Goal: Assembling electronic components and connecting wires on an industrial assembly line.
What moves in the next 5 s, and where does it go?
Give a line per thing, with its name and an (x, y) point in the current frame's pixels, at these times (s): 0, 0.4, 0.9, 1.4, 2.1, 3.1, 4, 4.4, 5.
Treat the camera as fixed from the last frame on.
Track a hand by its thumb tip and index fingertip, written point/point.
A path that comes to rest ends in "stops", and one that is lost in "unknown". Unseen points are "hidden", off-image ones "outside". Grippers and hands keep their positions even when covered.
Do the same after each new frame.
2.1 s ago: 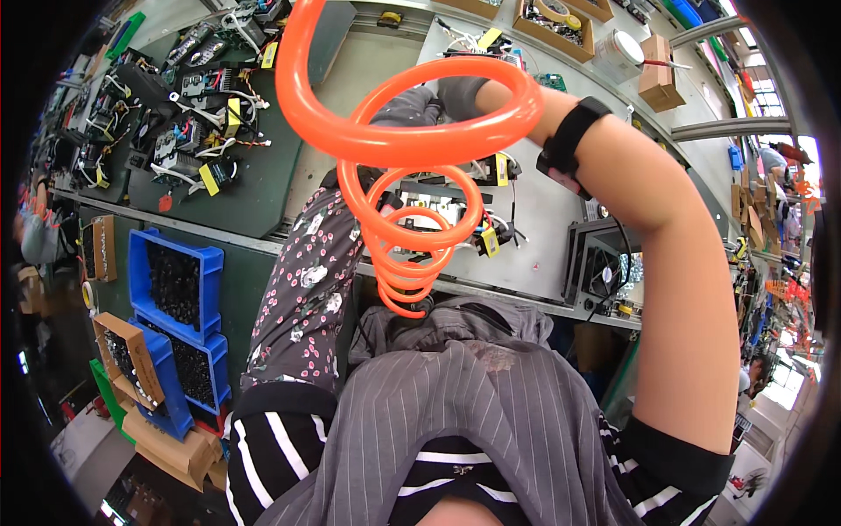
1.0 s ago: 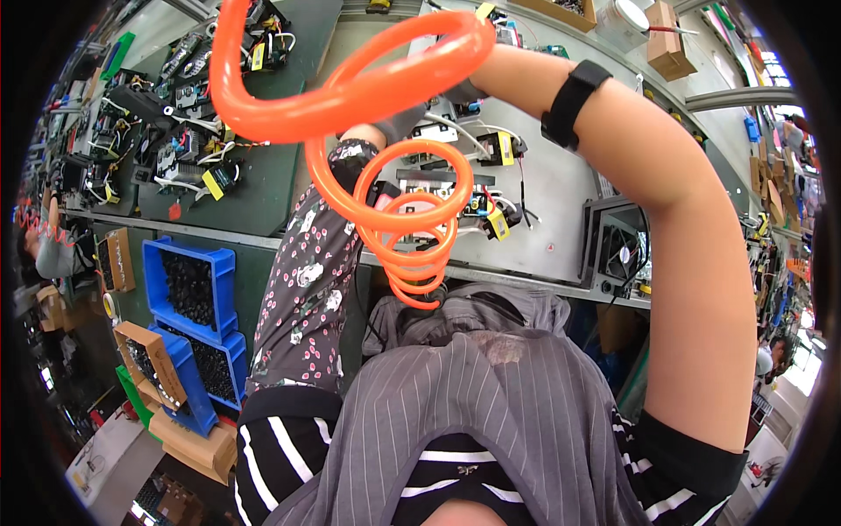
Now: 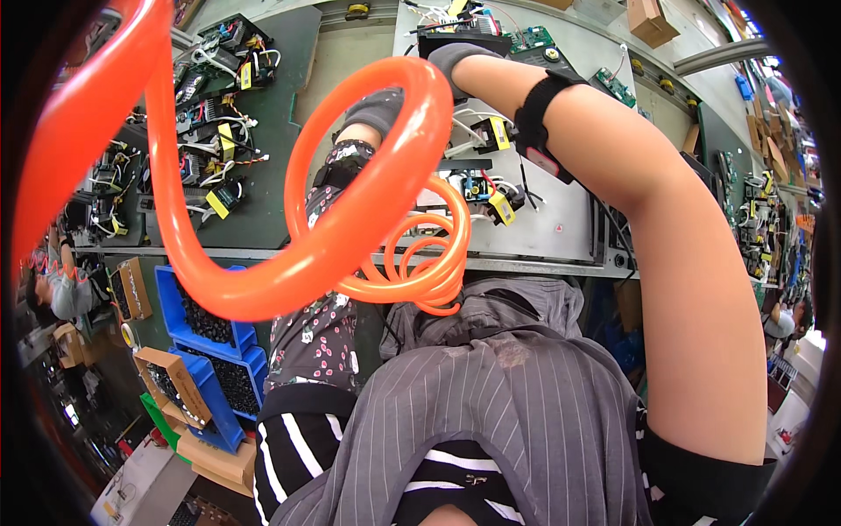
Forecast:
power module with yellow transformer: (460, 32) (460, 32) (460, 32) (462, 35) outside (459, 47) (449, 36) stops
left hand: (413, 84)/(405, 80) (413, 89)/(406, 84) (408, 50)/(402, 53) (451, 30)/(429, 22) outside (443, 29)/(438, 14) (438, 17)/(426, 13) (437, 9)/(420, 16) (439, 12)/(419, 16)
right hand: (442, 88)/(444, 86) (428, 84)/(473, 92) (520, 63)/(491, 88) (491, 52)/(465, 54) outside (466, 1)/(465, 9) (474, 5)/(468, 7) (467, 9)/(467, 13) (486, 19)/(493, 20)

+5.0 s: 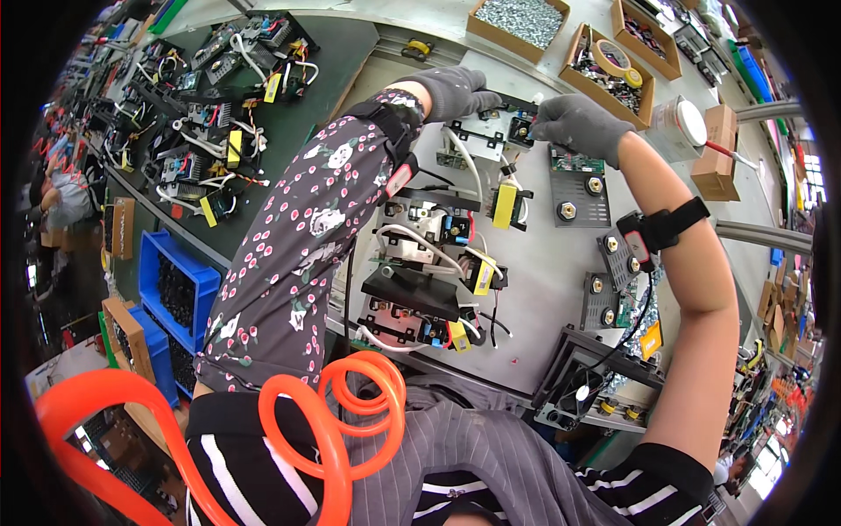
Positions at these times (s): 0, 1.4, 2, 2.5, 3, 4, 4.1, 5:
power module with yellow transformer: (489, 142) (492, 144) (488, 140) (467, 159) (467, 144) (473, 151) (472, 151) (478, 144)
left hand: (495, 100)/(474, 92) (487, 98)/(475, 96) (484, 95)/(473, 95) (457, 100)/(467, 104) (465, 102)/(464, 98) (465, 97)/(462, 94) stops
right hand: (539, 134)/(547, 136) (534, 134)/(542, 139) (524, 137)/(539, 145) (468, 119)/(475, 109) (495, 120)/(499, 115) (494, 112)/(496, 110) (495, 113)/(498, 110) (518, 125)/(511, 123)

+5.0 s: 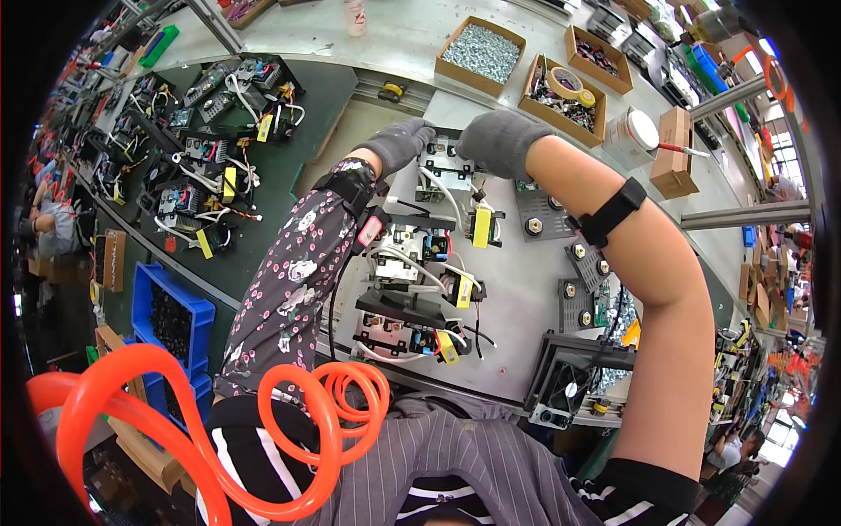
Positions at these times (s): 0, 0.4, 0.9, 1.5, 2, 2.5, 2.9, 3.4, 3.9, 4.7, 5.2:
power module with yellow transformer: (449, 174) (451, 172) (453, 168) (452, 171) (456, 167) (450, 169) (450, 164) (452, 175) (452, 166) (494, 192) (494, 192)
power module with yellow transformer: (402, 331) (402, 331) (402, 331) (402, 331) (402, 331) (402, 331) (402, 331) (400, 330) (409, 318) (401, 292) (398, 295)
black housing with fan: (573, 379) (573, 379) (573, 379) (573, 379) (573, 379) (573, 379) (573, 379) (573, 379) (573, 379) (573, 379) (544, 403)
left hand: (432, 132)/(429, 129) (432, 132)/(429, 129) (435, 131)/(431, 129) (437, 131)/(431, 129) (439, 130)/(434, 130) (436, 130)/(430, 127) (419, 138)/(411, 121) (364, 335)/(361, 313) (378, 313)/(383, 298) (366, 279)/(380, 279) (362, 284)/(373, 280)
right hand: (482, 153)/(476, 152) (483, 154)/(485, 162) (474, 122)/(481, 136) (487, 142)/(493, 141) (495, 154)/(503, 151) (505, 163)/(497, 159) (487, 149)/(497, 146) (480, 159)/(504, 150) (470, 145)/(502, 141) (615, 394)/(608, 387) (545, 364)/(535, 349)

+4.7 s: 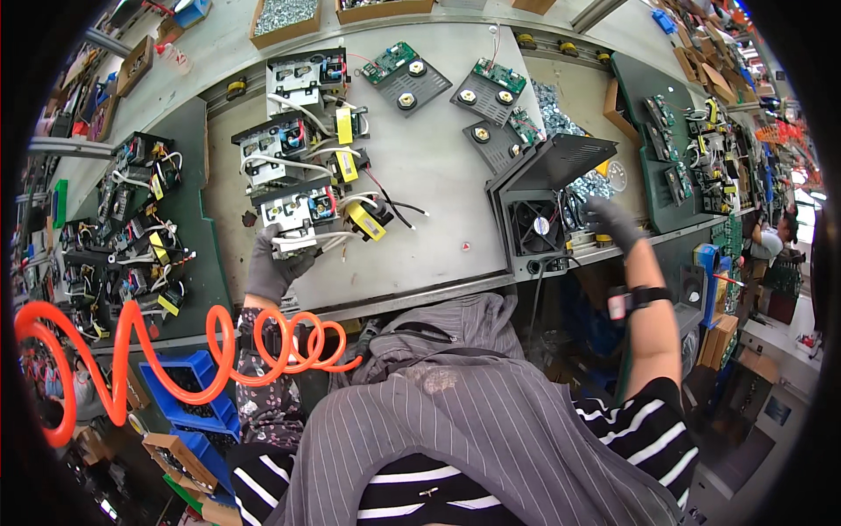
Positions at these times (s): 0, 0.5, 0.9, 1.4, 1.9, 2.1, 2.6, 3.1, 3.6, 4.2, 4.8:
black housing with fan: (541, 204) (474, 212) (453, 208) stops
black panel with green circuit board: (505, 138) (505, 138) (505, 138) (505, 138) (505, 138) (505, 138) (505, 138) (505, 138) (492, 134) (495, 73) (495, 65)
left hand: (273, 225)/(293, 223) (271, 230)/(288, 227) (257, 229)/(278, 231) (254, 227)/(274, 229) (258, 230)/(279, 231) (254, 230)/(275, 235) (274, 279)/(281, 279) (374, 294)/(367, 288) (379, 171)/(377, 171) (362, 143)/(353, 132) (352, 158)/(348, 153)
right hand: (592, 192)/(583, 193) (494, 202)/(481, 198) (502, 193)/(491, 198) (520, 271)/(524, 271) (604, 288)/(606, 279) (555, 234)/(560, 228) (549, 232)/(557, 236) (517, 189)/(522, 192) (508, 145)/(501, 153) (512, 89)/(505, 84) (523, 101)/(528, 91)

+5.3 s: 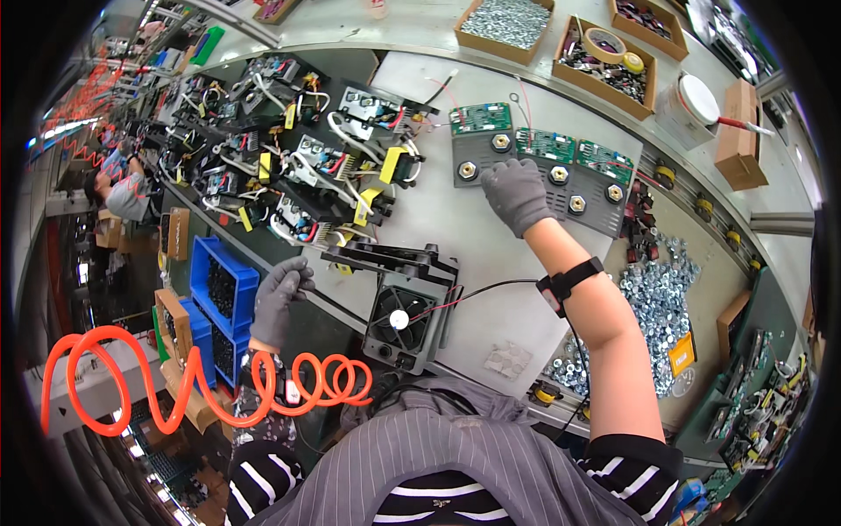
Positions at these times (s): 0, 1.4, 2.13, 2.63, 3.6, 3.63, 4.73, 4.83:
left hand: (296, 274)/(305, 262) (324, 342)/(330, 332) (166, 354)/(171, 352) (183, 336)/(189, 346) (146, 335)/(151, 337) (146, 337)/(151, 339) (159, 348)/(168, 346) (155, 344)/(164, 339)
right hand: (488, 184)/(489, 177) (550, 195)/(558, 171) (567, 305)/(581, 299) (567, 289)/(581, 288) (584, 304)/(589, 303) (582, 304)/(588, 303) stops

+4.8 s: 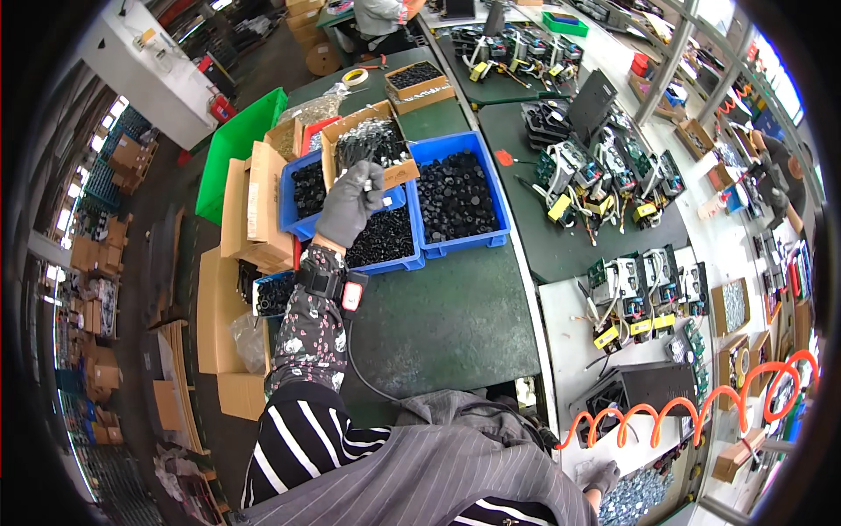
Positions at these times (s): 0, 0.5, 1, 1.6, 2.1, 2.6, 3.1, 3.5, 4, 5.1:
bunch of black wires with white connectors: (371, 181) (671, 252) (750, 402) (740, 358) (730, 295) (726, 296) (727, 297) (726, 297) (728, 297) (742, 344)
single black wire with white connector: hidden hidden hidden (744, 409) (714, 349) (697, 342) (697, 341) (697, 331) (702, 329) (748, 350)
left hand: (360, 162)/(379, 173) (676, 248)/(674, 257) (759, 401)/(745, 403) (744, 366)/(732, 368) (732, 290)/(730, 300) (727, 292)/(722, 304) (728, 294)/(724, 305) (727, 294)/(722, 305) (728, 294)/(725, 306) (744, 344)/(737, 346)
right hand: (616, 462)/(613, 465) (686, 479)/(684, 472) (733, 430)/(726, 409) (746, 413)/(746, 408) (705, 347)/(700, 346) (694, 346)/(694, 342) (694, 344)/(694, 342) (691, 346)/(692, 345) (690, 343)/(689, 345) (736, 359)/(728, 353)

